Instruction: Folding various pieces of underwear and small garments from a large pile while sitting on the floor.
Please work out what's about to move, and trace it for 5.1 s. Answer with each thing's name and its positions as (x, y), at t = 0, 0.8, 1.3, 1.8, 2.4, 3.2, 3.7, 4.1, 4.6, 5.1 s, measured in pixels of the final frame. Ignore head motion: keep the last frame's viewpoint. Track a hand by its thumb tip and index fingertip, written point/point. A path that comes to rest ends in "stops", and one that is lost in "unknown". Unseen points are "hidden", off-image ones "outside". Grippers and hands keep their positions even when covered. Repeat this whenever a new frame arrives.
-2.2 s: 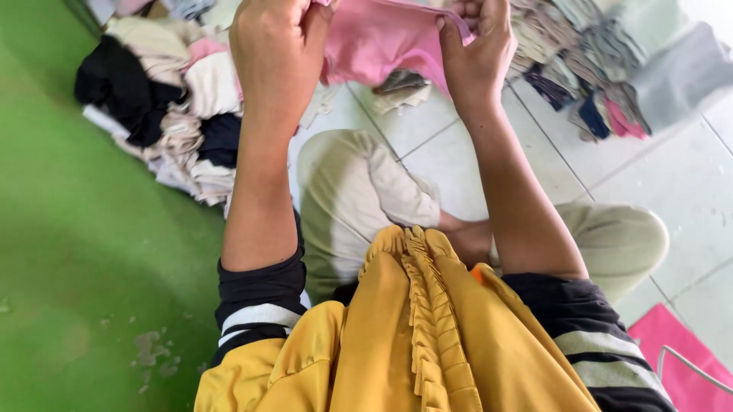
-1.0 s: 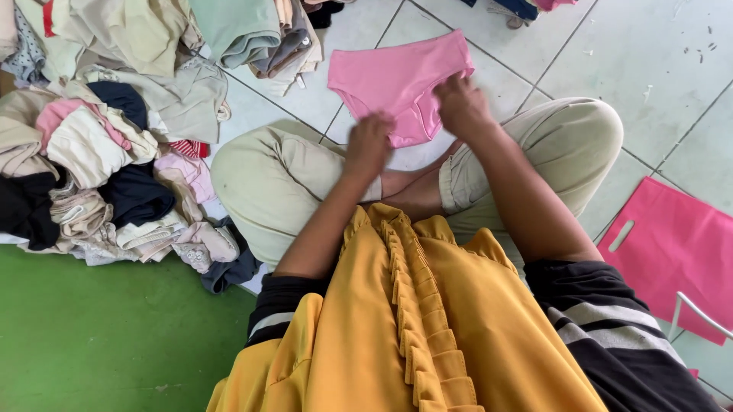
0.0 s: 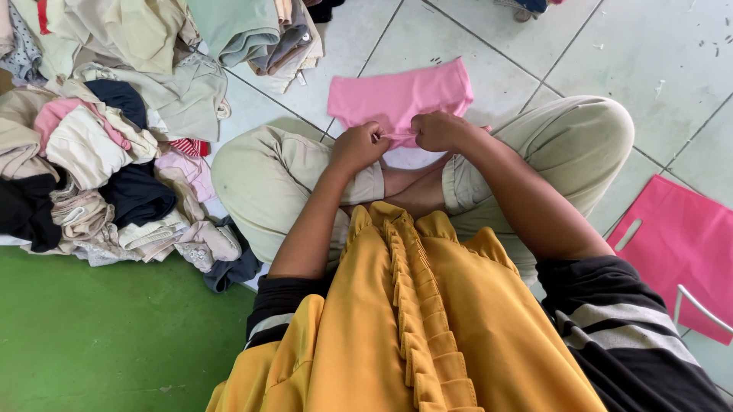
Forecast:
pink underwear: (401, 101) (407, 117) (401, 114) (379, 115) (375, 114) (401, 120) (408, 119) (409, 121) (395, 138) (331, 89)
left hand: (387, 143)/(382, 144) (368, 108)/(372, 96) (405, 150)/(414, 124) (348, 112)/(357, 96) (346, 112)/(335, 109) (400, 140)/(401, 125) (404, 145)/(406, 113) (401, 147)/(402, 117) (388, 144)/(379, 122) (220, 112)/(220, 97)
right hand: (421, 142)/(415, 137) (465, 100)/(463, 81) (469, 107)/(466, 96) (399, 106)/(395, 87) (393, 121)/(380, 110) (413, 105)/(419, 97) (428, 116)/(426, 92) (425, 120)/(426, 105) (401, 133)/(392, 122) outside

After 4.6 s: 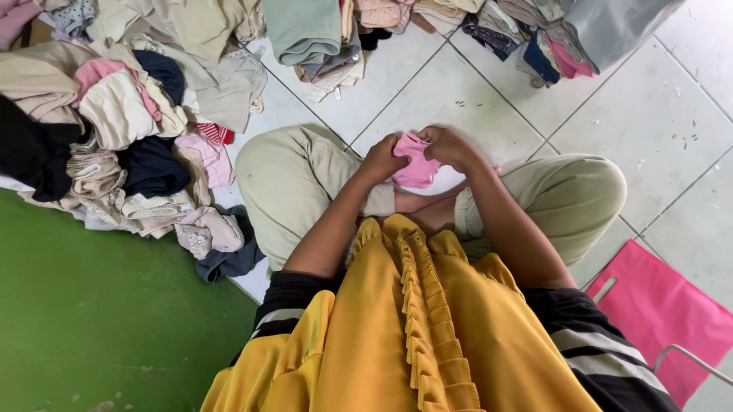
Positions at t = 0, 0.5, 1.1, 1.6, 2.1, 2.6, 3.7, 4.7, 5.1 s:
pink underwear: (415, 160) (371, 105) (296, 9) stops
cream underwear: (118, 109) (118, 109) (118, 109) (113, 104) (221, 121) (317, 114) (431, 116) (406, 123) (412, 120)
left hand: (414, 161)/(408, 141) (285, 95)/(291, 81) (112, 149)/(88, 142) (102, 147)/(88, 146) (137, 114)/(126, 122) (277, 104)/(251, 110) (380, 163)/(385, 157) (367, 132)/(353, 121) (370, 128)/(359, 120)
right hand: (428, 154)/(419, 143) (327, 3)/(329, 5) (188, 92)/(163, 87) (132, 142)/(123, 138) (174, 97)/(158, 107) (334, 100)/(325, 83) (467, 183)/(472, 167) (432, 99)/(432, 72) (444, 88)/(434, 81)

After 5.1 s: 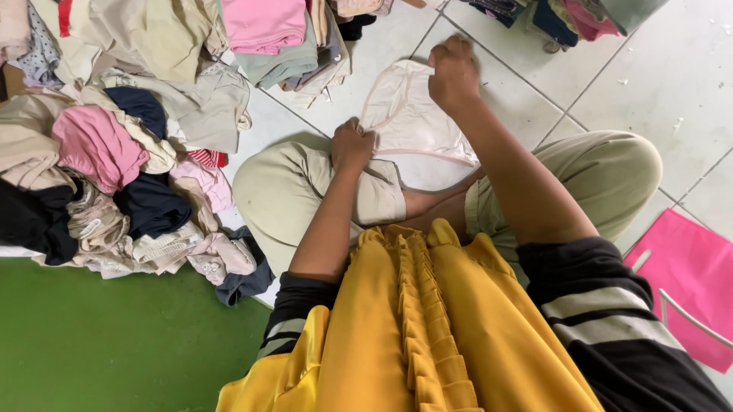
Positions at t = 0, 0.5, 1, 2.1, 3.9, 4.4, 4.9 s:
cream underwear: (415, 112) (424, 133) (440, 133) (426, 133) (423, 139) hidden hidden
left hand: (369, 133)/(357, 124) (374, 140)/(363, 134) (441, 149)/(429, 134) (417, 152)/(400, 149) (418, 160)/(407, 152) (299, 157)/(295, 140) (217, 203)/(211, 191)
right hand: (446, 77)/(433, 70) (419, 157)/(403, 139) (469, 125)/(465, 114) (449, 144)/(453, 119) (420, 172)/(419, 149) unknown

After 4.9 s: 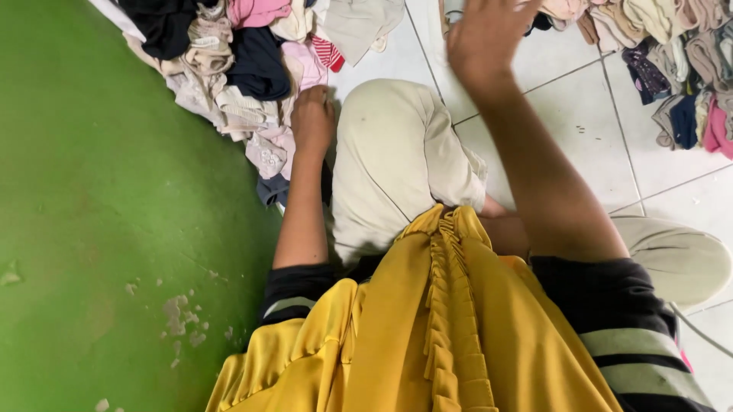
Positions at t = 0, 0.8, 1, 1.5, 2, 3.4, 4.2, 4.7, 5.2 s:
white lace-trimmed underwear: (364, 23) (359, 0) (375, 5) (559, 71) (640, 168) (575, 149) (543, 149) (542, 154) (564, 185)
left hand: (325, 105)/(327, 91) (352, 29)/(364, 17) outside outside (685, 118)/(674, 107) (545, 174)/(542, 177) (494, 121)/(493, 116) (521, 137)/(509, 121) (557, 166)/(547, 180)
right hand: (458, 15)/outside (369, 60)/(362, 51) (397, 23)/(389, 14) (701, 81)/(690, 68) outside (619, 178)/(626, 167) (592, 178)/(591, 165) (586, 178)/(580, 177) (557, 172)/(555, 158)

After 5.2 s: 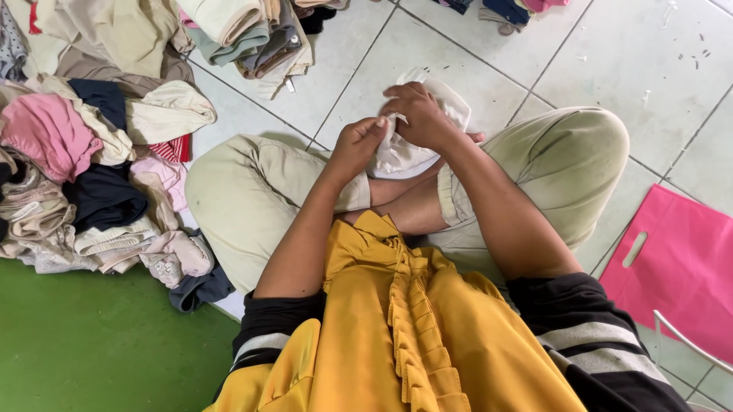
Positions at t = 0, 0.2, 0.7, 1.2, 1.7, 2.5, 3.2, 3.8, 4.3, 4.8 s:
white lace-trimmed underwear: (418, 132) (402, 140) (381, 139) (389, 109) (401, 99) (406, 139) (426, 125) (414, 136) (402, 112) (387, 125)
left hand: (379, 123)/(388, 139) (371, 125)/(361, 118) (318, 104)/(326, 117) (326, 135)/(303, 144) (288, 122)/(289, 122) (364, 138)/(361, 123) (348, 125)/(349, 121) (369, 140)/(370, 129) (292, 129)/(283, 107) (282, 121)/(301, 107)
right hand: (394, 126)/(383, 115) (402, 112)/(402, 104) (392, 131)/(412, 144) (484, 59)/(474, 58) (523, 61)/(522, 38) (432, 104)/(418, 100) (457, 65)/(447, 67) (453, 114)/(444, 108) (529, 74)/(511, 48) (501, 59)/(493, 49)

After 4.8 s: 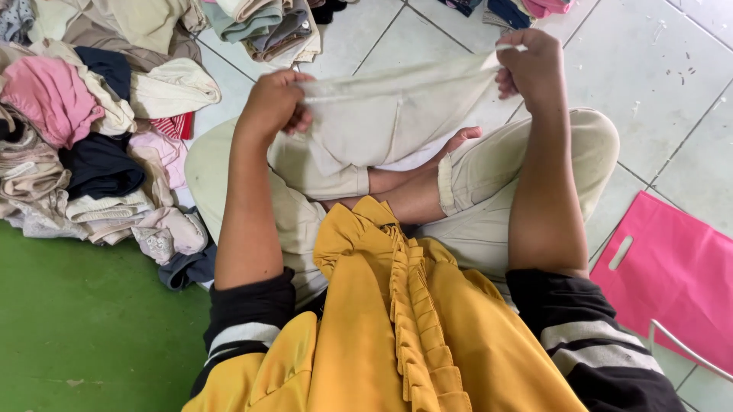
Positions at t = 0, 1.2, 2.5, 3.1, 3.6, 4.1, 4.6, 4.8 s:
white lace-trimmed underwear: (395, 112) (400, 88) (388, 83) (400, 103) (404, 104) (408, 100) (406, 100) (398, 99)
left hand: (295, 99)/(315, 87) (352, 141)/(348, 143) (321, 98)/(317, 89) (317, 106)/(312, 103) (330, 86)/(331, 79) (360, 107)/(343, 97) (378, 115)/(362, 116) (373, 116)/(365, 113)
right hand: (506, 57)/(499, 47) (471, 124)/(476, 112) (400, 12)/(406, 27) (400, 147)/(394, 120) (456, 100)/(464, 86) (459, 100)/(467, 92) (453, 113)/(464, 111) (437, 97)/(442, 96)

